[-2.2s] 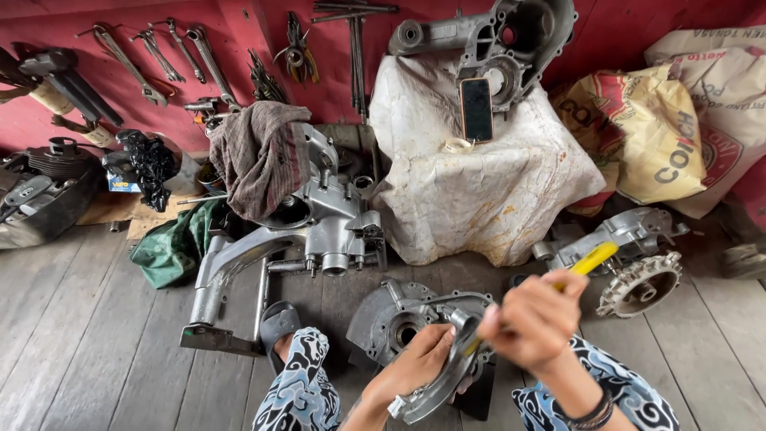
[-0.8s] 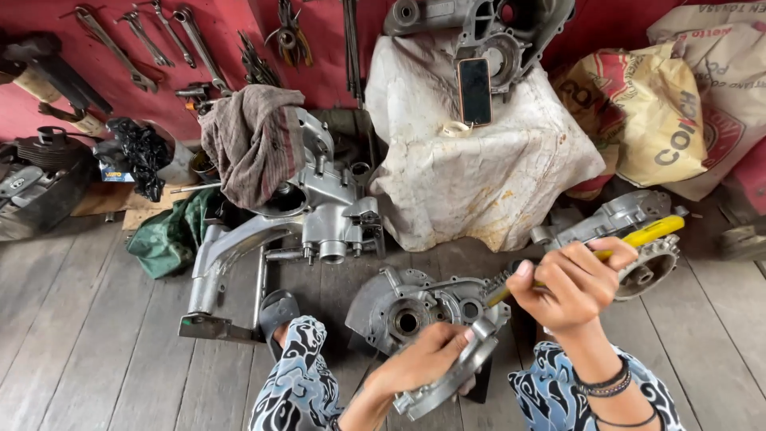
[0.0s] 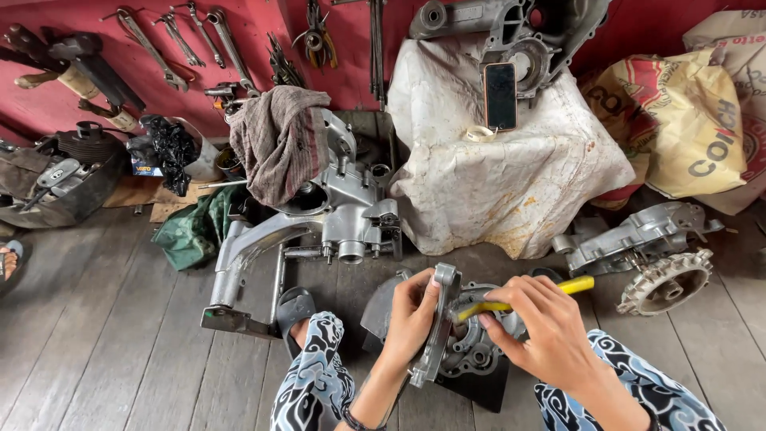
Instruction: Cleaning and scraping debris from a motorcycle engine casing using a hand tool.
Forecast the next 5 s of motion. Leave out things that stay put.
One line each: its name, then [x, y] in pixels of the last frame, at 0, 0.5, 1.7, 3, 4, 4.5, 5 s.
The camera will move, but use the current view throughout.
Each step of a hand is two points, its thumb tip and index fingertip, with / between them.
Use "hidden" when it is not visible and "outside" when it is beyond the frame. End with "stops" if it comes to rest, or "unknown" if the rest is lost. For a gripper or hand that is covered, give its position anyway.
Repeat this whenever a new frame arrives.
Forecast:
yellow-handled wire brush: [522, 299] [518, 307] [512, 289] [510, 270] [459, 312] [483, 289] [488, 292]
curved metal brake shoe: [437, 326] [419, 313] [415, 297] [418, 302] [411, 283] [423, 293] [429, 307]
left hand: [441, 279]/[453, 291] [414, 267]/[437, 279] [417, 251]/[429, 268] [417, 260]/[424, 278] [400, 252]/[416, 266] [423, 259]/[434, 278] [435, 273]/[443, 284]
right hand: [483, 317]/[491, 299] [479, 311]/[486, 301] [466, 296]/[462, 286] [460, 280]/[460, 273] [439, 299]/[449, 296] [443, 320]/[448, 307] [441, 323]/[450, 318]

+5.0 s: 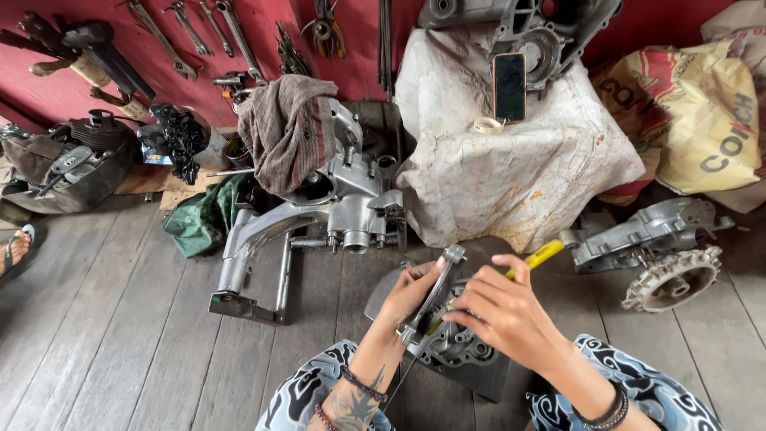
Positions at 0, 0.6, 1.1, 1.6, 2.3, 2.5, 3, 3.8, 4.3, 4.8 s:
yellow-handled wire brush: [494, 285] [510, 290] [494, 303] [505, 312] [557, 269] [538, 274] [543, 274] [552, 263] [530, 280] [520, 301]
curved metal brake shoe: [436, 299] [451, 320] [426, 275] [436, 278] [438, 279] [445, 296] [448, 309] [450, 309] [449, 308] [443, 311]
left hand: [442, 266]/[450, 277] [465, 286]/[474, 279] [394, 251]/[406, 210] [469, 323]/[416, 211] [437, 321]/[466, 237] [456, 332]/[480, 256] [469, 359]/[482, 265] [475, 367]/[475, 258] [470, 363]/[475, 260] [434, 338]/[491, 295]
right hand: [447, 315]/[456, 309] [467, 292]/[481, 285] [456, 293]/[457, 298] [463, 295]/[466, 309] [539, 272]/[530, 261] [484, 289]/[504, 278] [485, 288]/[505, 286] [498, 273]/[520, 268] [478, 292]/[495, 290] [467, 323]/[486, 316]

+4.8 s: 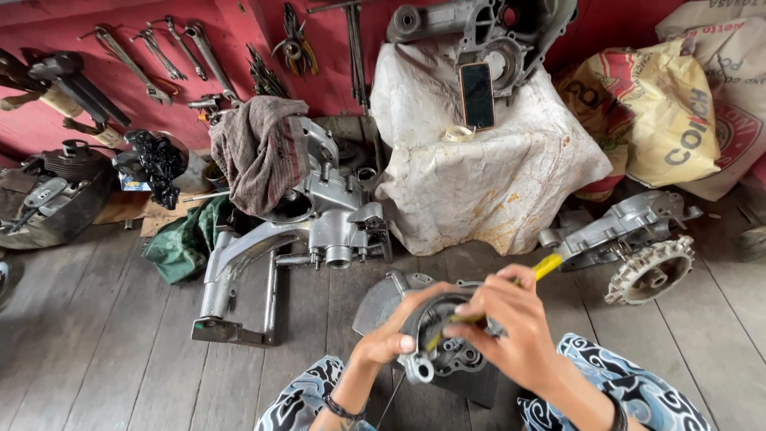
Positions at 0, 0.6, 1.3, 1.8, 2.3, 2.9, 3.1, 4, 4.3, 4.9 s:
yellow-handled wire brush: [493, 304] [490, 317] [503, 308] [495, 309] [488, 311] [484, 328] [481, 324] [486, 316] [484, 322] [482, 333]
curved metal brake shoe: [419, 318] [420, 323] [417, 322] [425, 322] [425, 315] stops
left hand: [410, 347]/[467, 299] [413, 358]/[466, 303] [416, 356]/[464, 291] [424, 358]/[467, 295] [416, 350]/[462, 289] [424, 340]/[470, 292] stops
right hand: [444, 329]/[462, 321] [450, 342]/[464, 331] [458, 317]/[478, 315] [458, 340]/[471, 325] [449, 346]/[469, 331] [449, 360]/[469, 348] [444, 372]/[464, 354] [447, 357]/[465, 341] [449, 363]/[468, 346] [447, 381]/[468, 365]

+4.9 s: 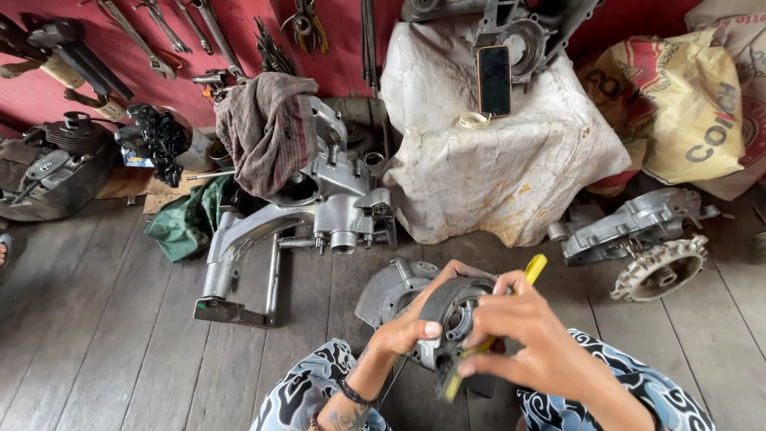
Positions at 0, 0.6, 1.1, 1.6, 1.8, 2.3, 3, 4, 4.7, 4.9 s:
yellow-handled wire brush: [496, 327] [496, 322] [507, 302] [503, 297] [505, 299] [496, 309] [498, 309] [504, 304] [508, 298] [502, 302]
left hand: [436, 331]/[479, 280] [441, 327]/[478, 267] [444, 325]/[475, 260] [444, 324]/[471, 258] [442, 322]/[470, 257] [437, 320]/[464, 250] [439, 324]/[462, 247] [440, 327]/[465, 255] stops
right hand: [457, 374]/[479, 358] [462, 365]/[483, 349] [469, 342]/[488, 326] [461, 345]/[484, 332] [463, 338]/[487, 323] [453, 352]/[481, 337] [456, 356]/[482, 344] [464, 341]/[483, 329] [470, 332]/[491, 320] [467, 338]/[489, 324]

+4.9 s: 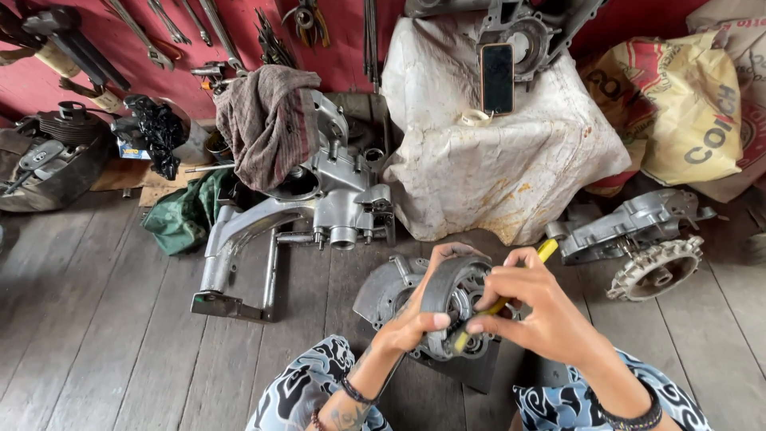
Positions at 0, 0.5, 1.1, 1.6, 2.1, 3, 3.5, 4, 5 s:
yellow-handled wire brush: [504, 297] [496, 308] [532, 262] [510, 289] [499, 302] [617, 256] [577, 241] [509, 273] [524, 294]
curved metal brake shoe: [439, 290] [440, 290] [436, 290] [431, 287] [427, 287] [536, 240] [490, 231] [432, 267] [443, 269]
left hand: [442, 323]/[469, 251] [440, 325]/[469, 249] [436, 306]/[472, 259] [435, 311]/[464, 250] [429, 313]/[461, 249] [520, 225]/[565, 238] [470, 215]/[517, 229] [421, 255]/[464, 266] [471, 312]/[451, 214]
right hand: [468, 332]/[491, 319] [461, 345]/[484, 335] [472, 276]/[490, 272] [467, 291]/[483, 296] [462, 310]/[483, 309] [587, 253]/[599, 243] [532, 239]/[543, 232] [475, 277]/[480, 266] [487, 281]/[498, 277]

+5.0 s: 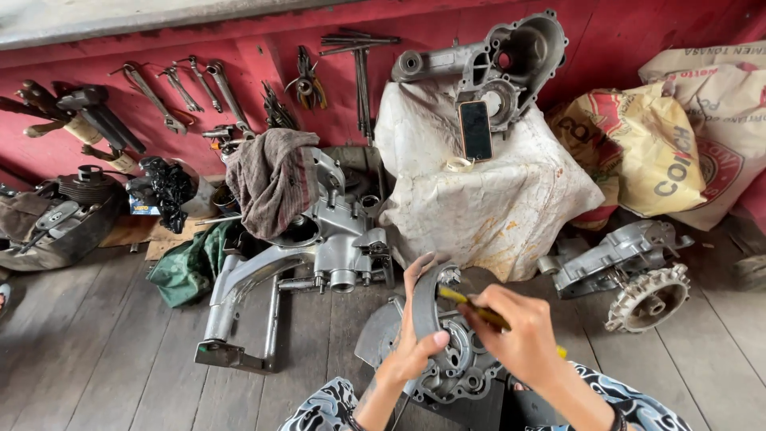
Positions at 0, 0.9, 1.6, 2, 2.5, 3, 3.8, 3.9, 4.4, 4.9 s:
yellow-handled wire brush: [500, 322] [526, 290] [537, 309] [528, 311] [525, 316] [527, 310] [514, 320] [521, 295] [498, 305] [512, 292]
curved metal brake shoe: [425, 302] [433, 311] [420, 309] [427, 314] [433, 317] [424, 308] [439, 309] [436, 314] [431, 308] [432, 315]
left hand: [449, 338]/[431, 254] [439, 326]/[455, 293] [420, 320]/[440, 278] [426, 328]/[456, 291] [429, 323]/[455, 295] [425, 321]/[442, 287] [432, 314]/[459, 309] [437, 320]/[463, 298] [426, 313]/[458, 296] [425, 320]/[459, 290]
right hand: [467, 312]/[476, 308] [477, 304]/[485, 303] [487, 305]/[497, 300] [482, 312]/[492, 304] [479, 313]/[484, 307] [485, 311]/[493, 301] [473, 335]/[478, 322] [483, 315]/[484, 298] [465, 335]/[464, 314] [465, 312]/[470, 302]

